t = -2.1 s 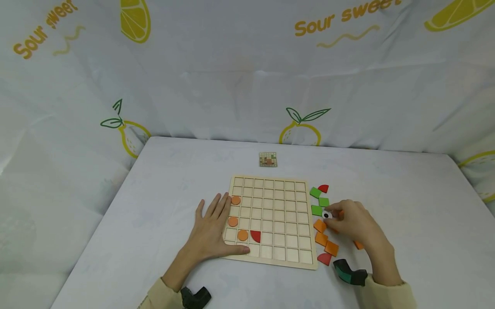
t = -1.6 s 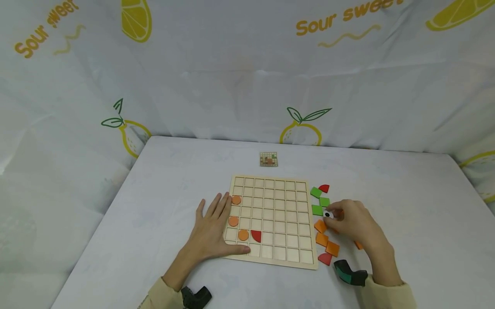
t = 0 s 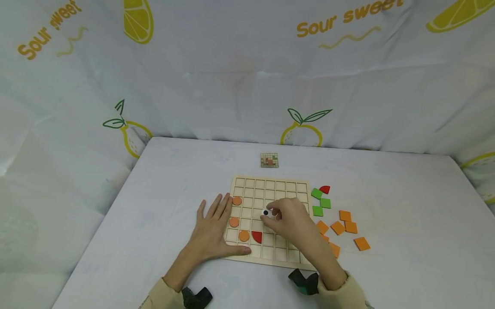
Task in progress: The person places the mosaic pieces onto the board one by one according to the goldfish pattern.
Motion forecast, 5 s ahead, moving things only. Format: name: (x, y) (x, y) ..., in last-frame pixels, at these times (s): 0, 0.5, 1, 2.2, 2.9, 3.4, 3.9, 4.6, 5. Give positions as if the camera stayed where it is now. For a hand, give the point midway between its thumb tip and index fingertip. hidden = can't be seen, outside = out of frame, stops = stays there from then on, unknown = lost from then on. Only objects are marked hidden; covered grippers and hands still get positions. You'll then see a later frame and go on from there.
white eye tile: (267, 213) (257, 222) stops
right hand: (269, 217) (260, 226) (259, 228) (260, 228) (272, 224) (296, 226) (317, 230) (326, 229) (324, 228)

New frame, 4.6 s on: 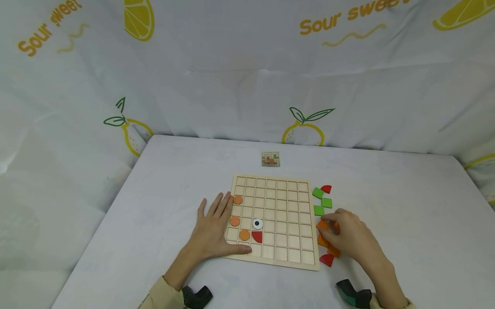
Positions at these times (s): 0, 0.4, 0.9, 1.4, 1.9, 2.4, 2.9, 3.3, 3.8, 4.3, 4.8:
orange square tile: (323, 227) (322, 225) (318, 221) (296, 212) (271, 209) (259, 212) stops
right hand: (327, 229) (326, 228) (321, 222) (298, 214) (275, 212) (262, 213) (262, 213) (263, 213) (278, 203) (305, 190) (325, 187)

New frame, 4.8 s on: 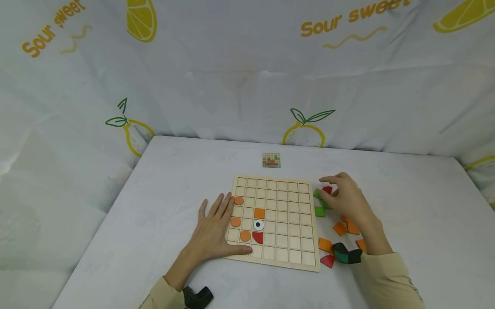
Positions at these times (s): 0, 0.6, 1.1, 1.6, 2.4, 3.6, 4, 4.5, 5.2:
red quarter-circle tile: (327, 190) (327, 190) (328, 190) (323, 185) (289, 189) (261, 202) stops
right hand: (326, 188) (335, 193) (335, 194) (330, 188) (295, 192) (267, 204) (269, 204) (269, 204) (274, 203)

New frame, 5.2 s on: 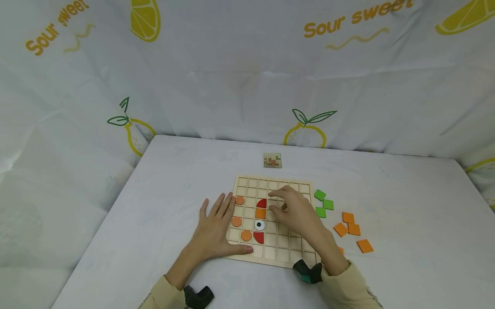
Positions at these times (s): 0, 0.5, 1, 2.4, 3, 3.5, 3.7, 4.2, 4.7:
orange square tile: hidden hidden hidden (326, 243) (326, 240) (314, 229) (310, 225) (295, 218) (281, 211)
right hand: (276, 203) (300, 213) (319, 232) (329, 248) (330, 244) (319, 232) (314, 229) (299, 221) (284, 214)

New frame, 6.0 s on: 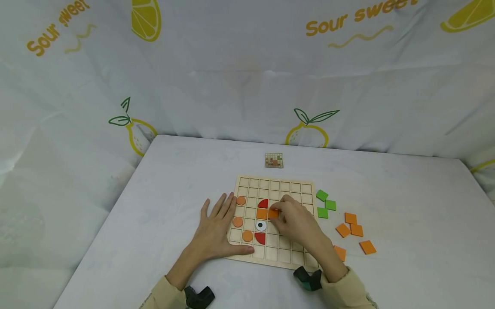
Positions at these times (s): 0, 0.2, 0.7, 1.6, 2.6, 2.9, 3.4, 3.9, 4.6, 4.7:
orange square tile: (340, 252) (340, 252) (340, 252) (340, 252) (340, 252) (340, 252) (339, 250) (338, 246) (319, 234) (314, 232)
right hand: (278, 217) (278, 217) (279, 217) (293, 219) (335, 248) (344, 255) (345, 255) (343, 250) (324, 238) (319, 235)

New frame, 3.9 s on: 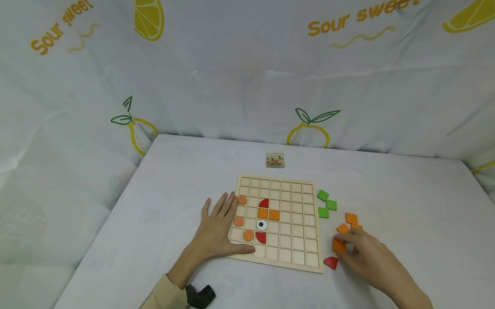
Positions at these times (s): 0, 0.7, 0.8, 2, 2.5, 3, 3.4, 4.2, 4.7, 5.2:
orange square tile: (339, 245) (320, 234) (315, 231) (278, 228) (273, 227) stops
right hand: (343, 250) (325, 238) (320, 235) (281, 231) (278, 231) (277, 231) (277, 230) (291, 227) (318, 225) (345, 229)

